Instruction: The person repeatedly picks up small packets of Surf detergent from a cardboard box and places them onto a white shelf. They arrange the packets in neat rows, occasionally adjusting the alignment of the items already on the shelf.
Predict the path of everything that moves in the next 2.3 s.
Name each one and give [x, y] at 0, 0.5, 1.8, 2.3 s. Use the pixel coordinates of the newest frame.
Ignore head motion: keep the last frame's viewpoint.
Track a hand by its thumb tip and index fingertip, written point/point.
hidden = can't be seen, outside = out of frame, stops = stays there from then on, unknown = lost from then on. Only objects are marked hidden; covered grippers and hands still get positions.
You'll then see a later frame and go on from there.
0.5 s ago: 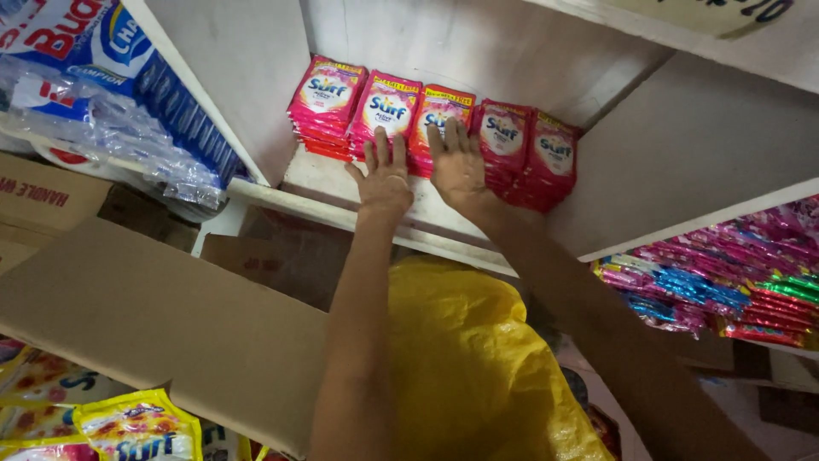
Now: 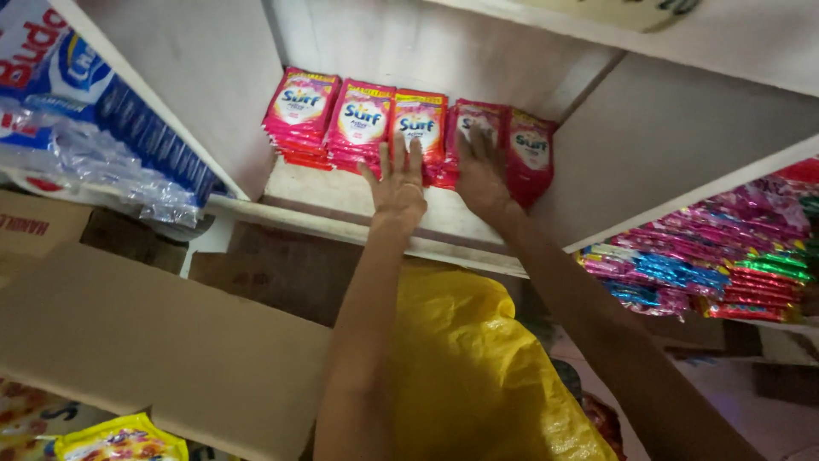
left hand: [411, 189]/[415, 137] [427, 196]/[438, 142] [323, 206]/[302, 143] [109, 445]/[42, 411]
right hand: [463, 172]/[464, 131] [475, 175]/[467, 135] [397, 217]/[387, 180] [241, 375]/[208, 358]

